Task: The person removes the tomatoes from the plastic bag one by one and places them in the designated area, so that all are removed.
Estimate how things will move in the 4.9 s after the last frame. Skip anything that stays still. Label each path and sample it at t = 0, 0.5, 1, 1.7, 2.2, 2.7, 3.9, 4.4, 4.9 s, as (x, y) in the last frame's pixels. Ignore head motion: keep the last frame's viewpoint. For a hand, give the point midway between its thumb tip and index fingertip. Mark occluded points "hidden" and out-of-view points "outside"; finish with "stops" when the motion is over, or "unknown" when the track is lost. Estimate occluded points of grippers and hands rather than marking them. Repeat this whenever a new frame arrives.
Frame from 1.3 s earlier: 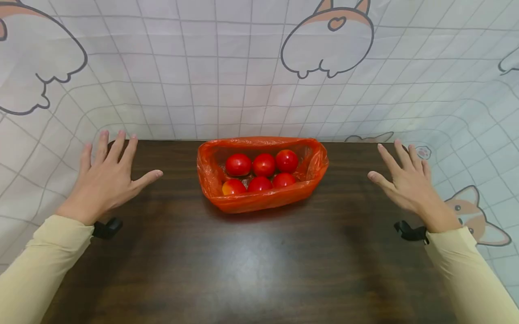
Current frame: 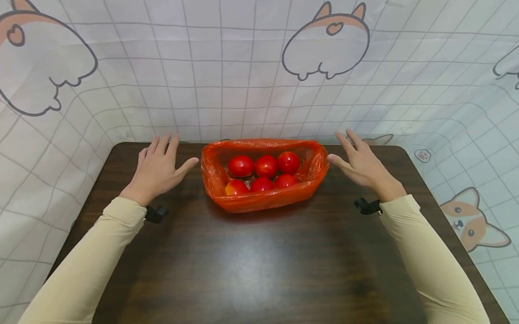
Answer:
orange plastic bag: (264, 176) (264, 176) (264, 177) (264, 179) (264, 182) (258, 190) (236, 218) stops
red tomato: (285, 182) (285, 182) (285, 182) (286, 184) (286, 187) (282, 195) (263, 223) stops
red tomato: (289, 163) (289, 163) (289, 163) (288, 162) (289, 164) (285, 171) (271, 195) stops
red tomato: (266, 167) (266, 167) (266, 167) (266, 166) (267, 167) (262, 174) (246, 196) stops
left hand: (190, 148) (201, 148) (208, 154) (210, 160) (209, 163) (203, 169) (181, 193) (176, 192) (177, 191)
right hand: (329, 146) (320, 143) (314, 153) (315, 159) (317, 164) (313, 172) (298, 201) (300, 200) (300, 186)

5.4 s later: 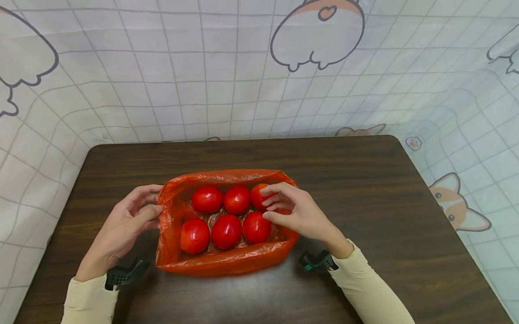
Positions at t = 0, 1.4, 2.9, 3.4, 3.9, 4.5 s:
red tomato: (256, 228) (256, 228) (255, 232) (255, 231) (257, 224) (265, 212)
right hand: (263, 204) (257, 220) (256, 229) (257, 228) (260, 220) (269, 207)

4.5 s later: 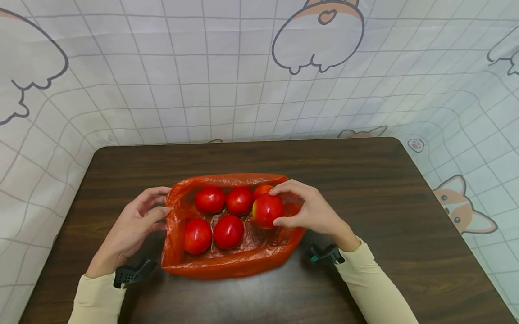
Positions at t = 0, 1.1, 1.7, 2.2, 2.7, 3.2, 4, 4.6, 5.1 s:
red tomato: (268, 211) (292, 182) (304, 174) (310, 172) (316, 172) (317, 174) (314, 178) stops
right hand: (271, 207) (295, 179) (306, 173) (312, 170) (318, 169) (317, 172) (314, 175) (313, 175) (316, 172)

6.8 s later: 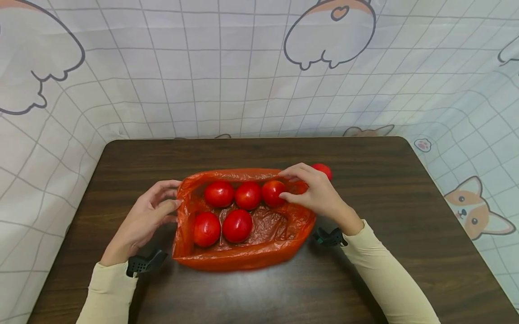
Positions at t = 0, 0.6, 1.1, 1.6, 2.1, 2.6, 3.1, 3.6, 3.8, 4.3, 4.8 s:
red tomato: (273, 193) (274, 193) (274, 190) (273, 191) (274, 194) (276, 192) (280, 185) (293, 176) (299, 173) (317, 170) (329, 169)
right hand: (279, 186) (273, 190) (272, 190) (271, 192) (272, 193) (275, 191) (280, 184) (293, 176) (300, 173) (317, 171) (331, 169)

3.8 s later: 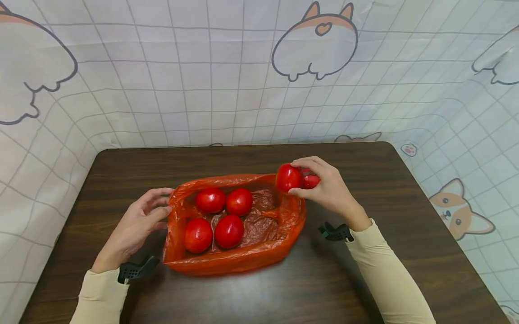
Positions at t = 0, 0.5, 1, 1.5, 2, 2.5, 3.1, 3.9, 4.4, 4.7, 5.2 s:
red tomato: (289, 179) (307, 177) (320, 175) (329, 176) (335, 178) (338, 182) (338, 184) (336, 184) stops
right hand: (289, 179) (306, 177) (319, 175) (327, 176) (333, 179) (335, 180) (334, 181) (333, 180) (336, 177) (329, 176) (309, 174)

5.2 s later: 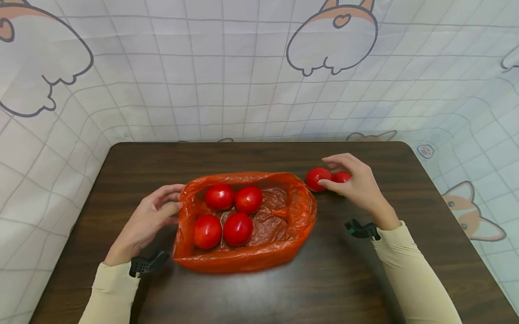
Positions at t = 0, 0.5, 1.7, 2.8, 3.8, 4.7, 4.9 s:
right hand: (318, 172) (294, 173) (249, 187) (244, 198) (244, 202) (251, 194) (252, 194)

